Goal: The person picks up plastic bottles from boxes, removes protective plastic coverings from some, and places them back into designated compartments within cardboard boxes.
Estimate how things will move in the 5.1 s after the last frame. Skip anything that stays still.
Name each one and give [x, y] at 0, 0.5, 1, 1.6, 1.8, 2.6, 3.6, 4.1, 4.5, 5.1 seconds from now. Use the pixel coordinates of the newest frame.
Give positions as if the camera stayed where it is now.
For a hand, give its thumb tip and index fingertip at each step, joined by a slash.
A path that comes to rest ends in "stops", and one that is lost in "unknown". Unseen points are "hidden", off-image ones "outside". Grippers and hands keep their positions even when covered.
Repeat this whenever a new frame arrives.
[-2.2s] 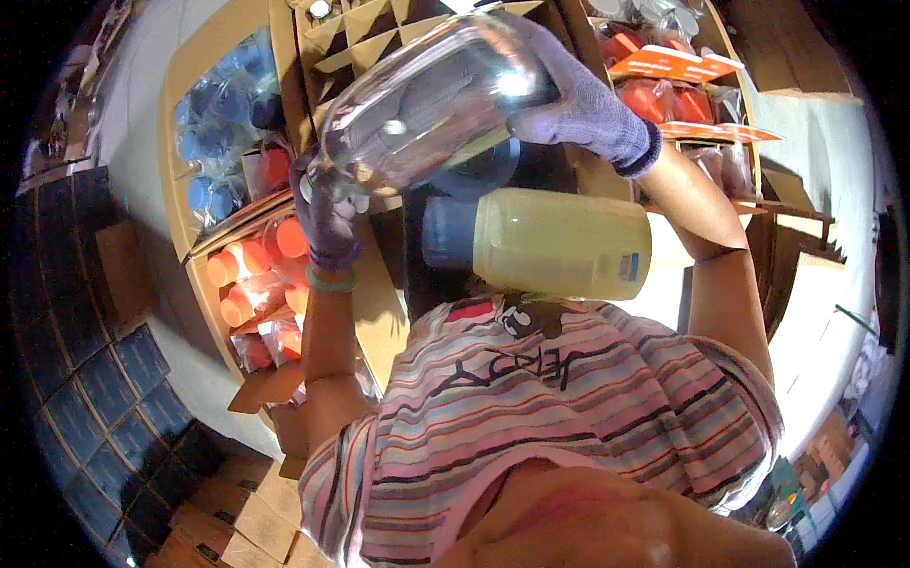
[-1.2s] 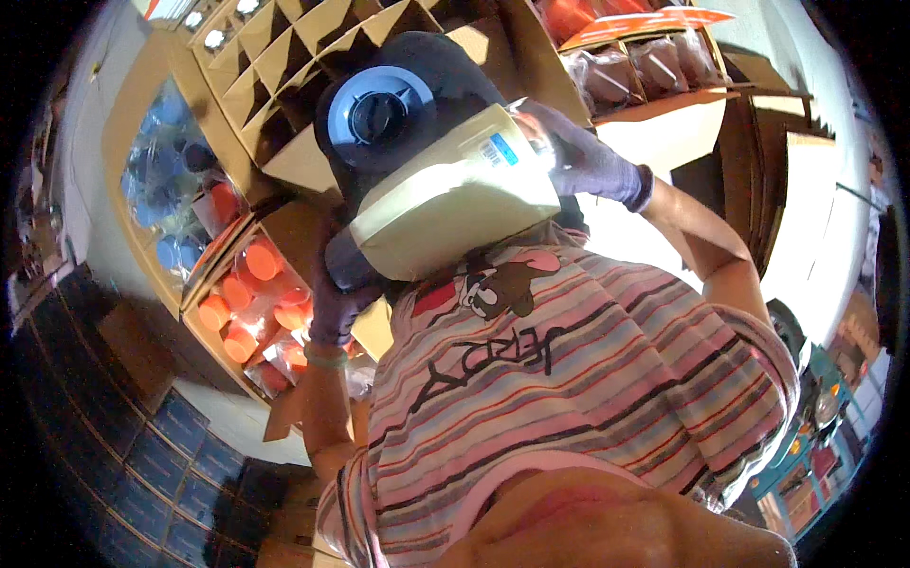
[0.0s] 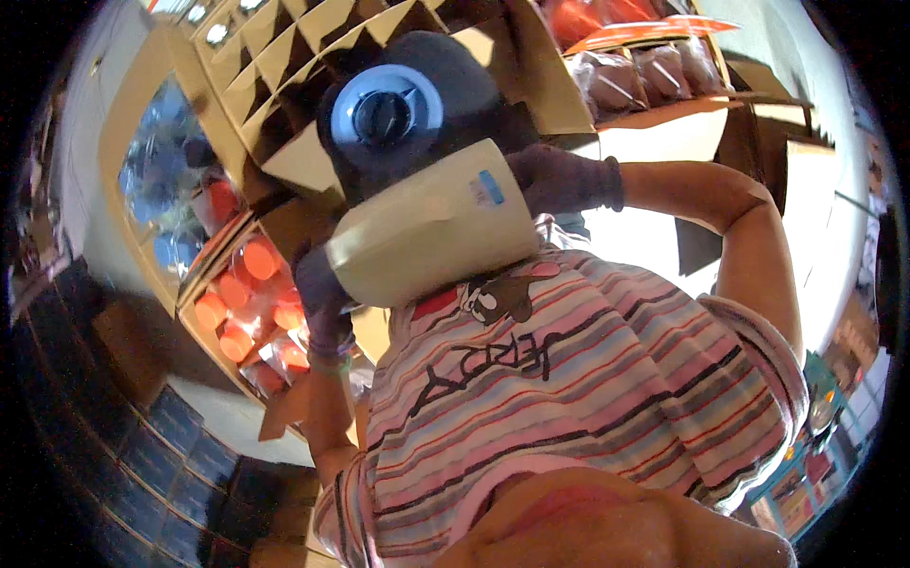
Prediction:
pale green thermos with blue cap: [427, 227] [304, 257] [305, 231] [303, 192] [300, 183] [326, 130] [325, 136] [316, 101] [317, 116] [316, 128]
round blue thermos base: [387, 116] [368, 131] [335, 158] [417, 87] [437, 72] [390, 26] [342, 22] outside [422, 14] [459, 41]
left hand: [345, 281]/[326, 249] [298, 315]/[295, 289] [304, 276]/[310, 249] [261, 286]/[243, 253] [221, 298]/[206, 248] [306, 222]/[282, 201] [358, 210]/[319, 180] [287, 203]/[270, 177] [255, 220]/[249, 188] [247, 229]/[231, 197]
right hand: [498, 212]/[479, 195] [404, 127]/[328, 113] [448, 219]/[233, 120] [418, 113]/[357, 45] [424, 75]/[383, 33] [375, 43]/outside [498, 111]/outside outside outside outside

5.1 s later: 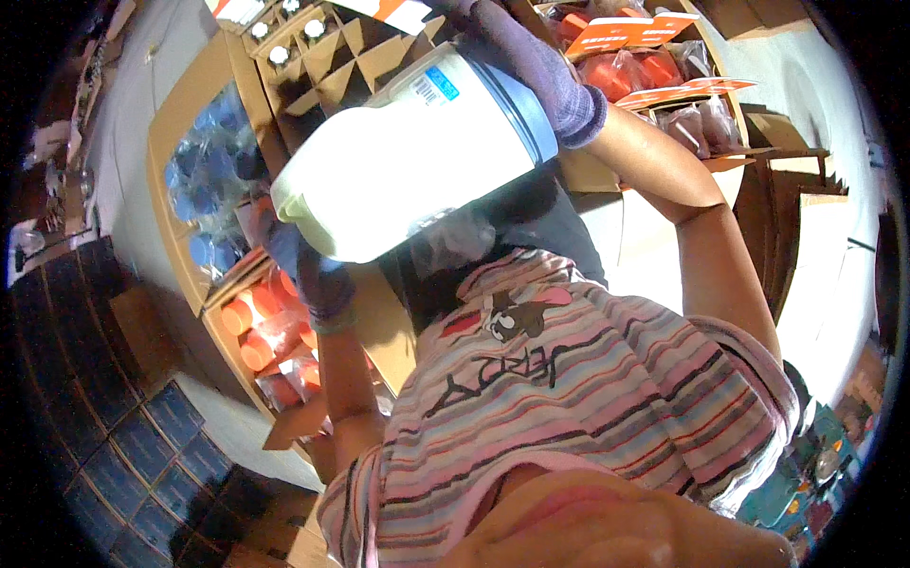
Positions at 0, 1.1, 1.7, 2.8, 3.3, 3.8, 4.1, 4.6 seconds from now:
pale green thermos with blue cap: [405, 159] [429, 172] [436, 145] [437, 160] [436, 136] [375, 223] [373, 211] [372, 164]
round blue thermos base: [515, 102] [545, 155] [520, 91] [548, 126] [548, 86] [423, 155] [439, 153] [514, 102]
left hand: [302, 236]/[289, 205] [318, 225]/[314, 195] [349, 215]/[332, 194] [256, 235]/[288, 191] [269, 224]/[280, 185] [356, 244]/[336, 211] [326, 241]/[310, 210] [195, 284]/[220, 233]
right hand: outside [563, 152]/[488, 47] [546, 23]/outside [528, 127]/[513, 31] [540, 122]/[508, 17] [495, 148]/[451, 146] [457, 156]/[447, 128] [503, 121]/[482, 79]

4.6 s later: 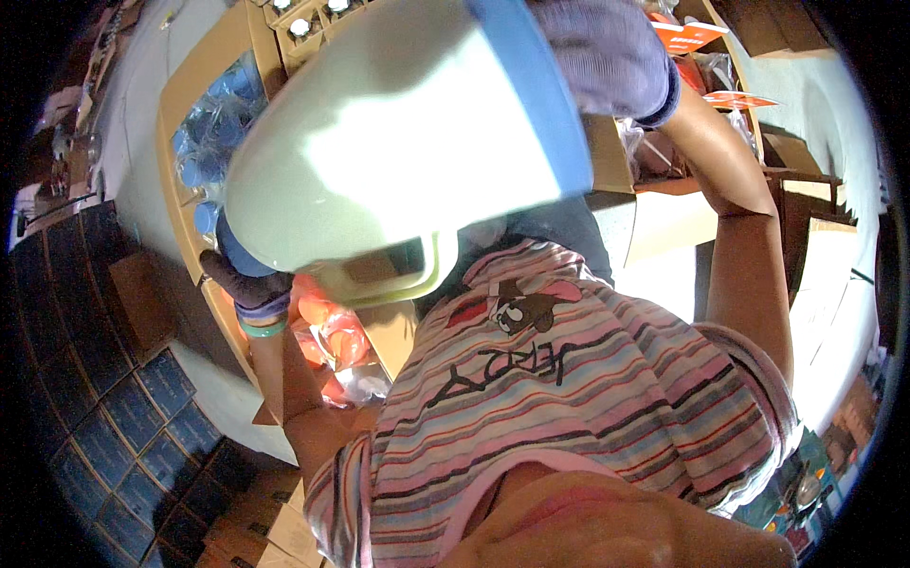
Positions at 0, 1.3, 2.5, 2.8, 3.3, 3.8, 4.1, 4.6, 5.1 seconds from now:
pale green thermos with blue cap: [391, 142] [374, 192] [412, 215] [432, 207] [473, 203] [490, 190] stops
round blue thermos base: [540, 92] [444, 109] [506, 154] [534, 155] hidden hidden hidden hidden hidden
clear plastic bag: [481, 234] [475, 212] [491, 169] [486, 190] [464, 184] [479, 161] stops
white and orange product carton: outside outside outside outside outside outside outside outside [376, 31]
left hand: [196, 256]/[226, 204] [267, 293]/[276, 258] [318, 296]/[280, 251] [368, 260]/[306, 214] [492, 275]/[523, 266] [399, 204]/[392, 162] [347, 215]/[331, 193] [328, 73]/[228, 57] [261, 45]/[231, 37]
right hand: [531, 109]/[513, 65] [497, 225]/[488, 218] [521, 134]/[515, 140] [496, 228]/[488, 226] [439, 145]/[433, 144] [439, 26]/[450, 1] [452, 16]/[449, 5] outside [598, 43]/outside

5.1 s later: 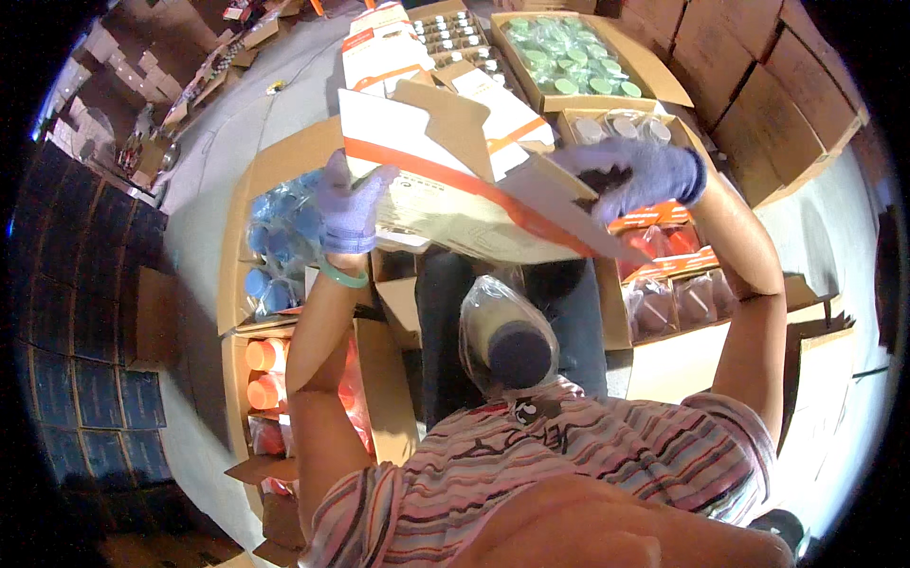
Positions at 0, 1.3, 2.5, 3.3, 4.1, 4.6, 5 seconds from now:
white and orange product carton: [469, 192] [476, 167] [420, 167] [426, 151] [420, 145] [430, 144] [429, 149]
left hand: [393, 170]/[373, 152] [454, 226]/[459, 189] [406, 177]/[381, 167] [405, 159]/[388, 145] [407, 161]/[388, 152] [411, 153]/[399, 148] [408, 160]/[393, 152]
right hand: [592, 216]/[544, 164] [513, 107]/[518, 93] [439, 180]/[452, 125] [441, 155]/[459, 99] [446, 164]/[430, 147] [444, 161]/[439, 140] [451, 168]/[442, 150]

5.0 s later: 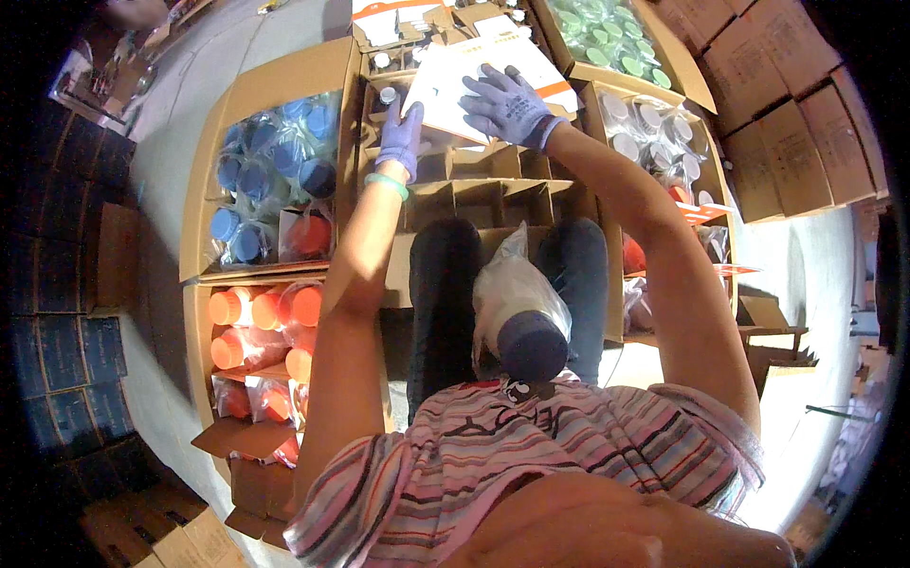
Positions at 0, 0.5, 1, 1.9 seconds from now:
white and orange product carton: [455, 97] [447, 119] [437, 63] [497, 148]
left hand: [422, 103]/[403, 91] [420, 140]/[413, 117] [401, 134]/[384, 113] [469, 122]/[459, 83]
right hand: [473, 121]/[466, 100] [514, 80]/[517, 76] [578, 135]/[586, 82] [551, 144]/[562, 104]

